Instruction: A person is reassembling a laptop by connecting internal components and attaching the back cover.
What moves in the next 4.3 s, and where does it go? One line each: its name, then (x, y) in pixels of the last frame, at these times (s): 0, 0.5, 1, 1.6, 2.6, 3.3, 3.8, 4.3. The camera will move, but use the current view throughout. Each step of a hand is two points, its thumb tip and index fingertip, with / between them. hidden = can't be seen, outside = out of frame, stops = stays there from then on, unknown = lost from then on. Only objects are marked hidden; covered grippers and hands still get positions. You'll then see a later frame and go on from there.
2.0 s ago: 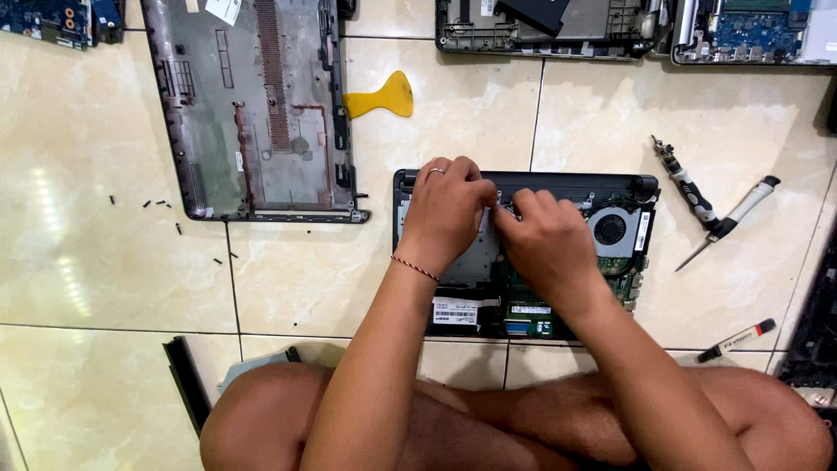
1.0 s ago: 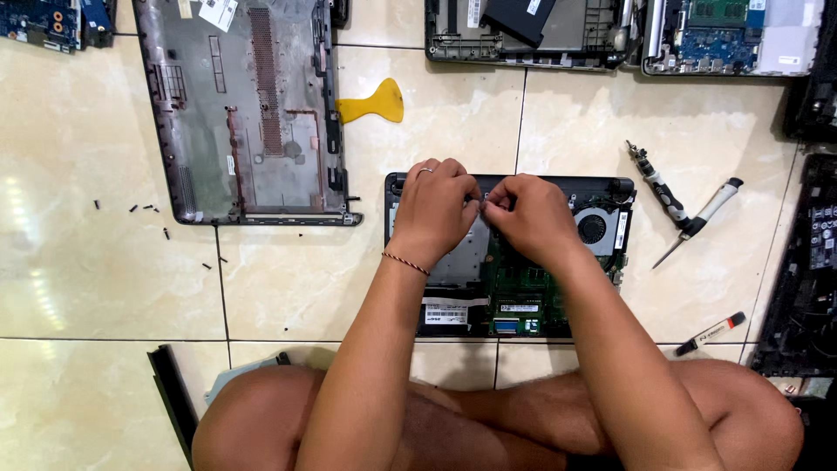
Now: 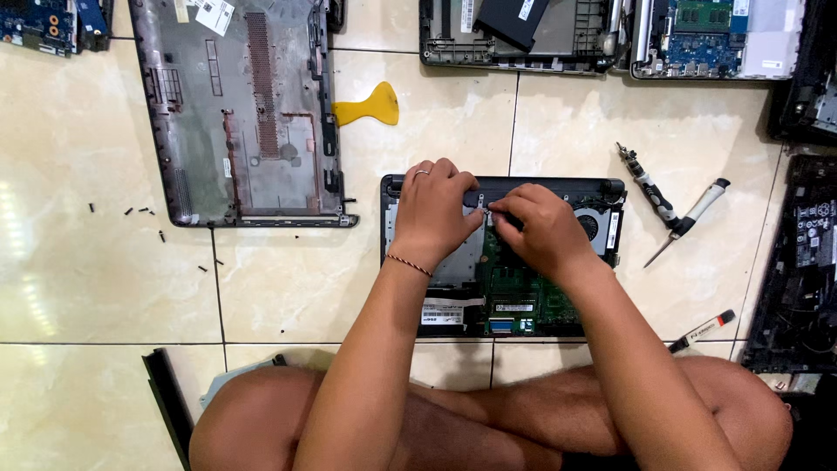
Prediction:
left hand: (478, 210)/(472, 190) (477, 209)/(474, 189) (481, 211)/(480, 183) (479, 210)/(477, 183) (481, 211)/(479, 184) (481, 208)/(479, 180) (485, 208)/(489, 204) (485, 206)/(487, 204)
right hand: (497, 216)/(494, 209) (499, 206)/(496, 201) (500, 201)/(498, 192) (492, 204)/(495, 199) (496, 209)/(495, 211) (511, 196)/(503, 192) (506, 220)/(507, 213) (504, 210)/(507, 207)

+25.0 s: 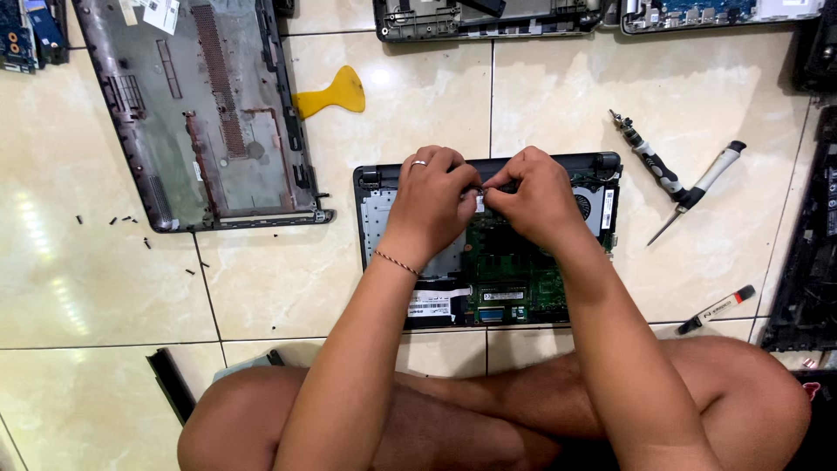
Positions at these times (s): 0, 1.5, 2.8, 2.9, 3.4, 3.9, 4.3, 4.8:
thin black antenna wire: (480, 190) (471, 187) (468, 192) (468, 192) (467, 194) (459, 193) (460, 196) (467, 211)
left hand: (471, 191)/(475, 187) (465, 189)/(462, 180) (461, 212)/(461, 206) (459, 213)/(464, 204) (448, 211)/(458, 204) (408, 191)/(420, 181) (436, 210)/(449, 202) (424, 280)/(406, 232)
right hand: (488, 189)/(488, 185) (482, 193)/(482, 188) (479, 195)/(481, 189) (479, 194)/(482, 188) (479, 197)/(481, 190) (481, 194)/(481, 185) (566, 170)/(565, 153) (601, 286)/(613, 249)

